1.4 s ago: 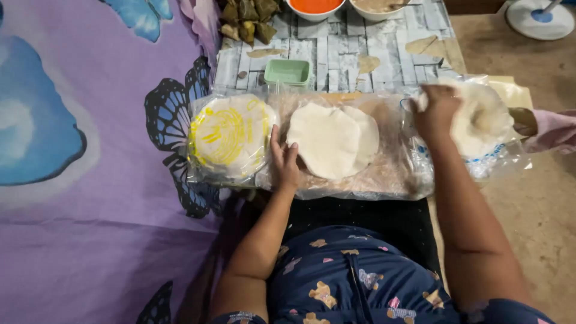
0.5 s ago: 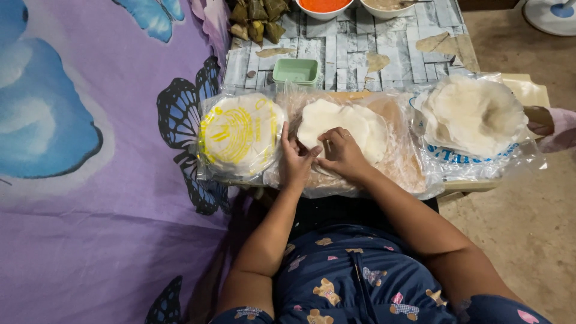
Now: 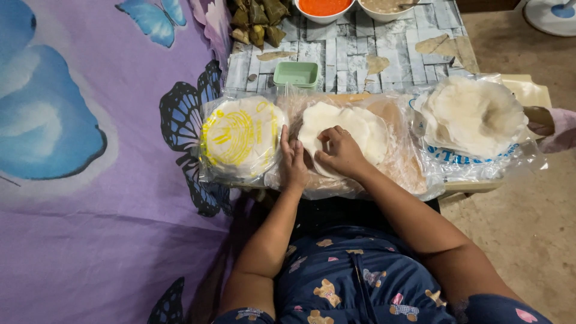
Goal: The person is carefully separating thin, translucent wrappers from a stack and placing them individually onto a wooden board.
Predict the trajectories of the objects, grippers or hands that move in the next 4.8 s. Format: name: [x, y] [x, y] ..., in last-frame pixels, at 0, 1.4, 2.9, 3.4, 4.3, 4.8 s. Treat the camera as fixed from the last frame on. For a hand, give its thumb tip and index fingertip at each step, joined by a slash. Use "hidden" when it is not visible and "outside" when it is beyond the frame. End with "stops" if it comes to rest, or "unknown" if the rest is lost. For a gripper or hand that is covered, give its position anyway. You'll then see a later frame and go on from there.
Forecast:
left hand: [297, 137]/[283, 122] [301, 142]/[283, 124] [317, 160]/[291, 123] [317, 158]/[289, 124] [328, 152]/[285, 122] [331, 155]/[285, 123]
right hand: [316, 155]/[321, 138] [308, 149]/[316, 143] [334, 146]/[330, 139] [350, 177]/[341, 162] [345, 151]/[344, 148] [342, 165]/[339, 161]

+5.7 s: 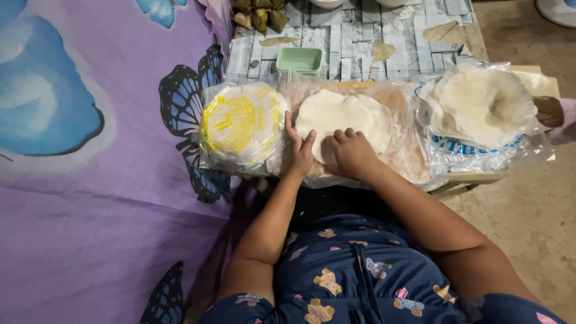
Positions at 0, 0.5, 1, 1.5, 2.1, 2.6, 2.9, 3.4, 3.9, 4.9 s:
left hand: [313, 130]/[285, 111] [302, 125]/[284, 109] [308, 133]/[283, 112] [319, 145]/[286, 110] [313, 139]/[284, 113] [315, 142]/[281, 114] [311, 139]/[282, 112] [311, 143]/[280, 114] [306, 141]/[314, 121] [333, 141]/[306, 126]
right hand: [327, 169]/[330, 140] [322, 164]/[328, 141] [322, 152]/[324, 136] [323, 151]/[324, 141] [322, 150]/[325, 141] [314, 136]/[321, 136] [324, 139]/[325, 136] [336, 132]/[333, 130] [365, 111]/[363, 107] [334, 169]/[342, 135]

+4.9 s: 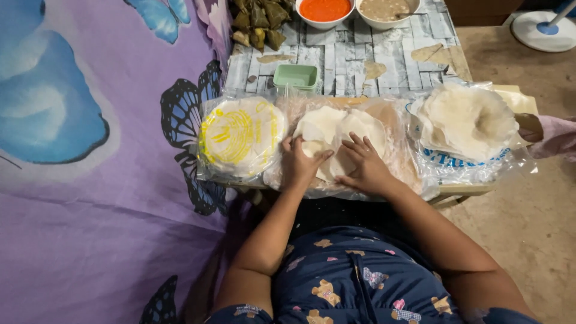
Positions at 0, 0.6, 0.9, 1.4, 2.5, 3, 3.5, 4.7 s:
thin round white wrapper: [340, 144] [334, 143] [335, 125] [337, 102] [470, 108] [477, 117] [469, 119] [469, 119]
left hand: [332, 154]/[305, 140] [328, 156]/[309, 137] [325, 158]/[310, 137] [324, 155]/[312, 138] [327, 158]/[312, 135] [321, 149]/[310, 134] [301, 144]/[281, 126] [304, 146]/[280, 124]
right hand: [333, 181]/[340, 149] [353, 130]/[355, 134] [344, 82]/[348, 86] [348, 53]/[351, 58] [512, 90]/[512, 96] [432, 116]/[444, 97] [392, 114]/[399, 107] [316, 155]/[320, 145]

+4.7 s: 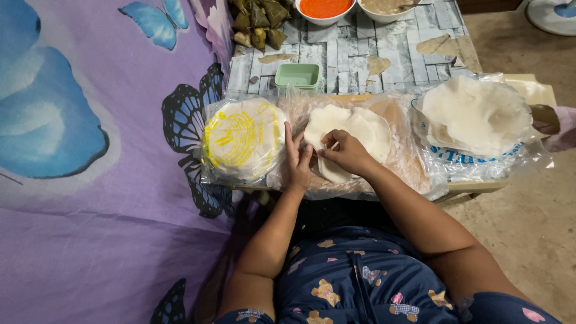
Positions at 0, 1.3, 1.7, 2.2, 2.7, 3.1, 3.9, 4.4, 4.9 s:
thin round white wrapper: [349, 131] [347, 130] [347, 130] [347, 130] [347, 130] [347, 132] [349, 131] [347, 130] [339, 138]
left hand: [308, 145]/[284, 124] [318, 153]/[286, 127] [317, 152]/[287, 125] [321, 149]/[284, 125] [325, 153]/[287, 123] [306, 146]/[281, 125] [321, 148]/[289, 123] [325, 149]/[291, 119] [311, 155]/[288, 124]
right hand: [320, 154]/[325, 144] [324, 150]/[326, 149] [319, 146]/[318, 146] [321, 144]/[322, 147] [318, 145]/[318, 143] [321, 167]/[324, 143] [321, 156]/[326, 145] [325, 154]/[328, 149] [347, 135]/[343, 136]

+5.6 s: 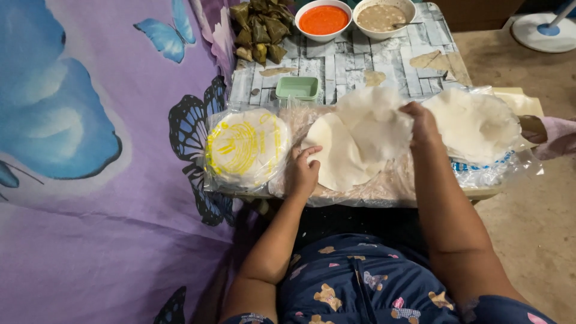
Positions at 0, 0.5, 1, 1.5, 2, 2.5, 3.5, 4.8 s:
thin round white wrapper: [367, 126] [362, 130] [348, 147] [348, 143] [346, 146] [343, 147] [344, 145] [460, 116]
left hand: [317, 162]/[322, 149] [316, 151]/[323, 150] [317, 155]/[314, 163] [325, 155]/[320, 160] [323, 155]/[321, 159] [322, 159]/[315, 164] [322, 152]/[315, 157] [306, 149]/[311, 153]
right hand: [403, 107]/[401, 114] [395, 109]/[393, 112] [375, 137]/[381, 128] [324, 171]/[327, 144] [333, 163]/[330, 151] [340, 152]/[340, 157] [352, 131]/[358, 132] [470, 102]/[509, 96]

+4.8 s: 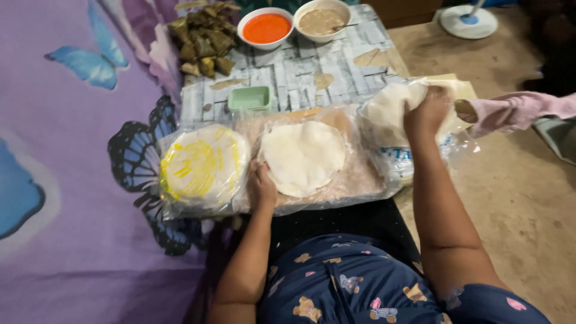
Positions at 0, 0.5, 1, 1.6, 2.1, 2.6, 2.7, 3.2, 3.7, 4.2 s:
thin round white wrapper: [302, 157] [301, 153] [411, 95] [409, 114] [414, 113] stops
thin round white wrapper: hidden hidden [300, 159] [300, 159] [300, 159] [304, 154] [303, 153] [311, 152] [315, 149] [307, 151]
left hand: [262, 163]/[269, 166] [279, 164]/[277, 161] [280, 168]/[275, 157] [275, 166]/[273, 156] [259, 168]/[238, 155] [270, 166]/[248, 151] [272, 166]/[251, 149] [269, 166]/[265, 154] [283, 168]/[270, 150] [278, 168]/[267, 152]
right hand: [405, 98]/[436, 88] [291, 161]/[288, 156] [435, 107]/[441, 105] [377, 113]/[385, 94] [348, 118]/[357, 101] [272, 185]/[277, 156] [274, 180]/[277, 155] [278, 167]/[284, 158] [281, 162]/[289, 163] [284, 163]/[286, 162]

